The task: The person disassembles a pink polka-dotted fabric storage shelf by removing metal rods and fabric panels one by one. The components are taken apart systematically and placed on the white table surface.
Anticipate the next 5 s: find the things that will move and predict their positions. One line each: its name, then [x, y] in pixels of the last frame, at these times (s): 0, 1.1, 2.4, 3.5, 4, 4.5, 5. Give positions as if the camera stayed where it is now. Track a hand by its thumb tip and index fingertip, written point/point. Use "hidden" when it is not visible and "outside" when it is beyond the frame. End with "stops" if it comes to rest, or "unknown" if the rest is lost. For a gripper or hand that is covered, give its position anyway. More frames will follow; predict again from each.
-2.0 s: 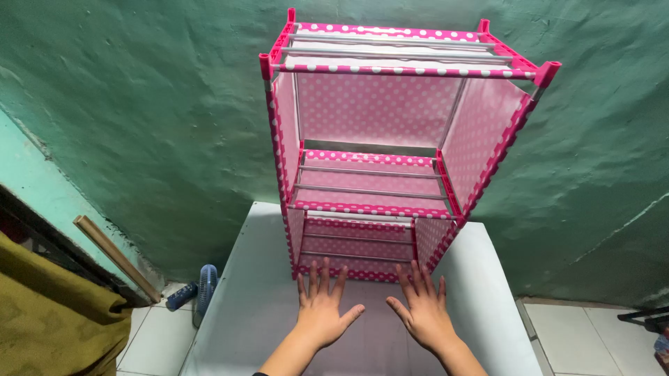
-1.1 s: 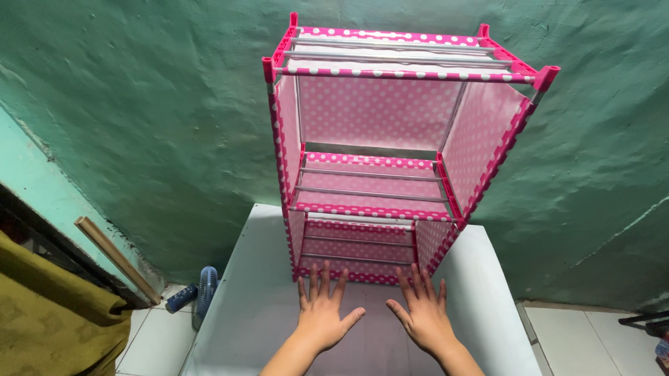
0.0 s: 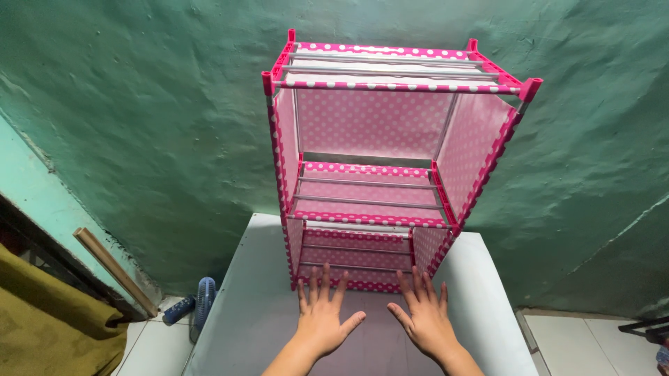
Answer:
pink polka-dot storage shelf: [372, 188] [372, 188] [372, 199] [368, 199] [389, 219] [397, 224] [410, 220]
polka-dot fabric shelf panel: [391, 69] [391, 69] [417, 47] [523, 119] [518, 250] [511, 275] [534, 270]
pink plastic side bracket: [280, 63] [280, 63] [277, 26] [487, 6] [562, 171] [558, 210] [575, 211]
left hand: [362, 316]/[344, 271] [326, 265]/[309, 232] [271, 206]/[262, 181] [309, 179]/[323, 151] [434, 214]/[448, 196] [434, 251]/[453, 232] [309, 237]/[327, 219]
right hand: [390, 307]/[401, 272] [413, 284]/[427, 255] [478, 221]/[490, 214] [439, 279]/[448, 272] [406, 311]/[399, 313] [416, 317]/[409, 312] [455, 257]/[458, 234]

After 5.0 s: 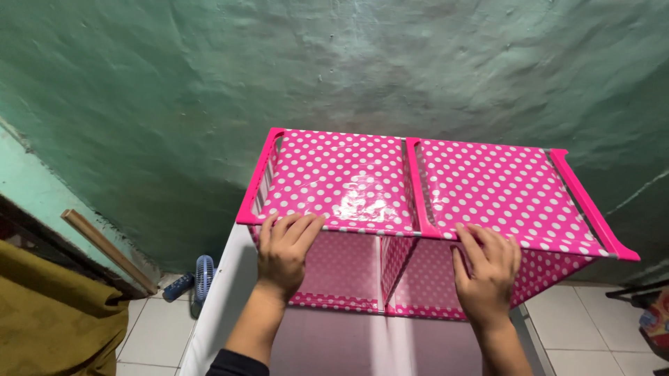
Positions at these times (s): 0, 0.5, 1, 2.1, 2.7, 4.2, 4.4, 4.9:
pink polka-dot storage shelf: [408, 214] [384, 212] [384, 209] [392, 209] [372, 202] [395, 221] [385, 223] [397, 234]
polka-dot fabric shelf panel: [544, 272] [513, 281] [520, 274] [520, 271] [510, 276] [573, 252] [564, 293] [573, 294]
pink plastic side bracket: [589, 204] [564, 195] [560, 192] [565, 187] [544, 208] [565, 246] [571, 255] [564, 283]
left hand: [301, 237]/[319, 217] [342, 239]/[350, 211] [412, 235]/[420, 228] [395, 243]/[398, 225] [390, 235]/[395, 207] [535, 310]/[531, 306] [512, 306]/[501, 302] [531, 332]/[536, 315]
right hand: [456, 250]/[459, 227] [550, 244]/[557, 229] [561, 225]/[566, 238] [540, 227]/[556, 222] [559, 245]/[539, 245] [557, 323]/[572, 325] [601, 346]/[599, 340] [613, 263]/[614, 246]

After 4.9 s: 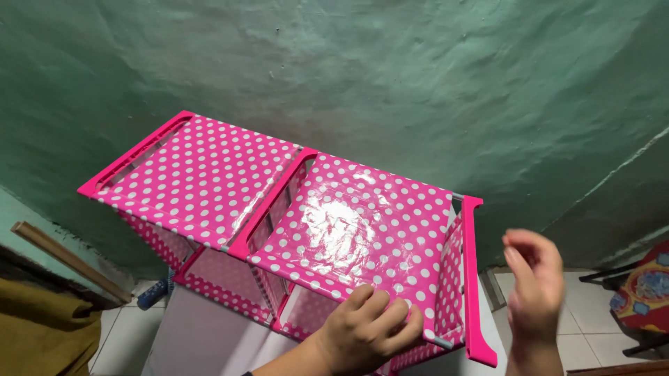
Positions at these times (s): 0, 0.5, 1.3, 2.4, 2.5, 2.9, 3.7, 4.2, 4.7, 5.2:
pink polka-dot storage shelf: [280, 230] [275, 227] [278, 222] [281, 230] [278, 231] [283, 231] [282, 232] [280, 234] [275, 225] [259, 225]
polka-dot fabric shelf panel: [452, 287] [444, 304] [446, 299] [449, 301] [450, 302] [450, 300] [455, 299] [455, 298] [466, 300] [431, 270]
pink plastic side bracket: [471, 277] [464, 299] [463, 295] [471, 298] [473, 298] [475, 292] [483, 289] [483, 290] [516, 294] [458, 279]
left hand: [410, 327]/[415, 309] [451, 206]/[450, 200] [443, 217]/[453, 219] [445, 218]/[452, 220] [445, 217]/[452, 218] [443, 220]/[450, 221] [441, 217]/[448, 218] [439, 215]/[446, 215] [421, 199]/[428, 198] [425, 186]/[432, 148]
right hand: [515, 257]/[518, 239] [461, 213]/[461, 206] [462, 217]/[461, 215] [468, 220]/[466, 216] [469, 220]/[468, 217] [468, 222]/[467, 216] [472, 218]/[469, 214] [471, 218]/[469, 215] [500, 226]/[499, 221] [463, 212]/[485, 190]

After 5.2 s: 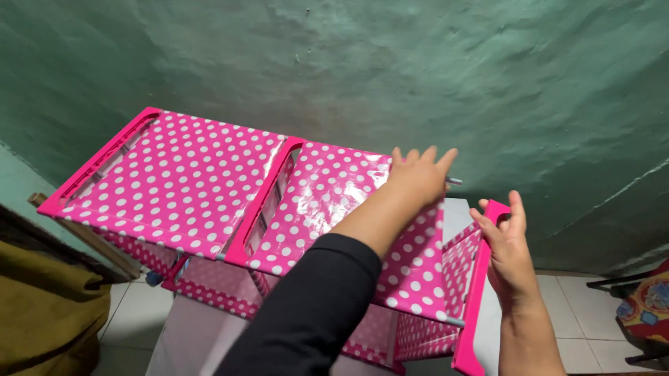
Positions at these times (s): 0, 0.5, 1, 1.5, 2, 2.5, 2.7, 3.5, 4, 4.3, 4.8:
pink polka-dot storage shelf: [267, 221] [277, 225] [289, 214] [290, 215] [289, 214] [290, 212] [284, 207] stops
polka-dot fabric shelf panel: [455, 282] [462, 294] [459, 287] [462, 274] [475, 249] [486, 243] [474, 231] [445, 247] [428, 286] [366, 314] [341, 351]
pink plastic side bracket: [478, 287] [497, 278] [500, 236] [499, 231] [503, 216] [535, 219] [501, 170] [486, 184] [504, 261] [463, 314] [458, 355]
pair of metal rods: hidden hidden hidden hidden hidden hidden hidden hidden [444, 281] [392, 320] [424, 363]
left hand: [447, 188]/[456, 147] [330, 348]/[330, 339] [329, 332]/[333, 324] [328, 331]/[333, 324] [331, 327]/[337, 320] [337, 323]/[341, 312] [369, 303]/[375, 275] [447, 311]/[472, 264] [386, 306]/[416, 275] [351, 308]/[388, 282] [415, 344]/[413, 338]
right hand: [487, 218]/[510, 194] [411, 361]/[417, 349] [414, 327]/[418, 330] [421, 320]/[425, 323] [439, 309]/[446, 316] [438, 305]/[447, 302] [451, 309]/[461, 304] [426, 336]/[431, 326] [514, 290]/[523, 252] [469, 290]/[459, 275] [465, 331]/[455, 335]

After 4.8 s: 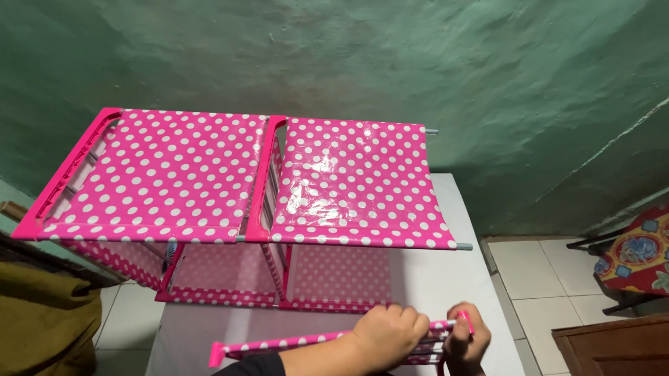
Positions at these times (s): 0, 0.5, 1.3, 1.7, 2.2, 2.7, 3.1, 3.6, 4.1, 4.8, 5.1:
pink polka-dot storage shelf: [270, 205] [273, 209] [279, 194] stops
polka-dot fabric shelf panel: [340, 347] [353, 355] [292, 322] [280, 362] [283, 339] [293, 338] stops
pink plastic side bracket: [456, 339] [473, 347] [410, 331] [399, 353] [398, 314] [398, 324] [432, 324] [406, 311] [403, 318] [402, 295] [392, 299]
pair of metal rods: [423, 350] [364, 356] [300, 327] [315, 352] [326, 337] [310, 345] [325, 340] [338, 350] [352, 363] [347, 346] [345, 355]
left hand: [413, 332]/[411, 327] [357, 236]/[372, 219] [386, 329]/[372, 313] [356, 319]/[346, 314] [358, 305]/[352, 285] [364, 326]/[358, 319] [346, 327]/[338, 336] [367, 356]/[354, 337] [365, 370]/[355, 370] [363, 352]/[351, 360] [361, 358]/[354, 366]
right hand: [462, 315]/[452, 320] [480, 333]/[468, 330] [415, 307]/[409, 308] [419, 279]/[407, 294] [393, 303]/[387, 300] [391, 297]/[387, 308] [436, 301]/[431, 309] [402, 283]/[396, 299] [396, 291]/[392, 307] [413, 302]/[401, 325] [403, 304]/[402, 333]

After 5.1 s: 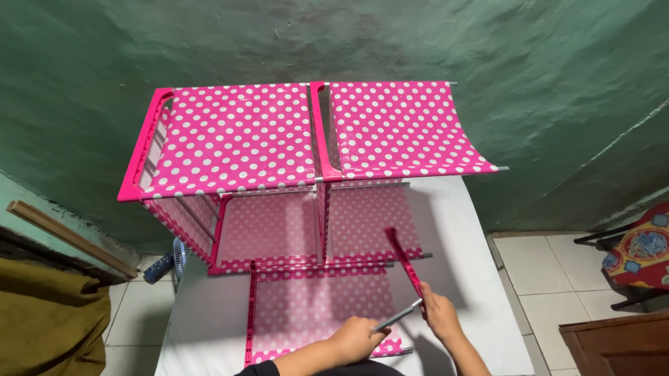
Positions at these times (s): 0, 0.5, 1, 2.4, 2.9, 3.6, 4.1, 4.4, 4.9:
pink plastic side bracket: [414, 280] [417, 301] [438, 298] [418, 295] [427, 286] [438, 300] [434, 297] stops
pair of metal rods: [371, 330] [373, 341] [364, 332] [366, 327] [369, 329] [337, 295] [389, 269] [454, 283] [438, 291]
left hand: [387, 332]/[380, 340] [389, 346]/[378, 350] [380, 333]/[382, 333] [384, 329]/[373, 341] [388, 334]/[389, 336] [364, 269]/[359, 278] [395, 226]/[394, 224] [388, 260]/[380, 245] [341, 309]/[342, 300]
right hand: [426, 284]/[423, 312] [423, 274]/[422, 267] [454, 269]/[449, 300] [437, 303]/[413, 314] [425, 284]/[415, 284] [432, 297]/[439, 295] [385, 301]/[390, 280] [443, 302]/[459, 294] [430, 301]/[441, 281]

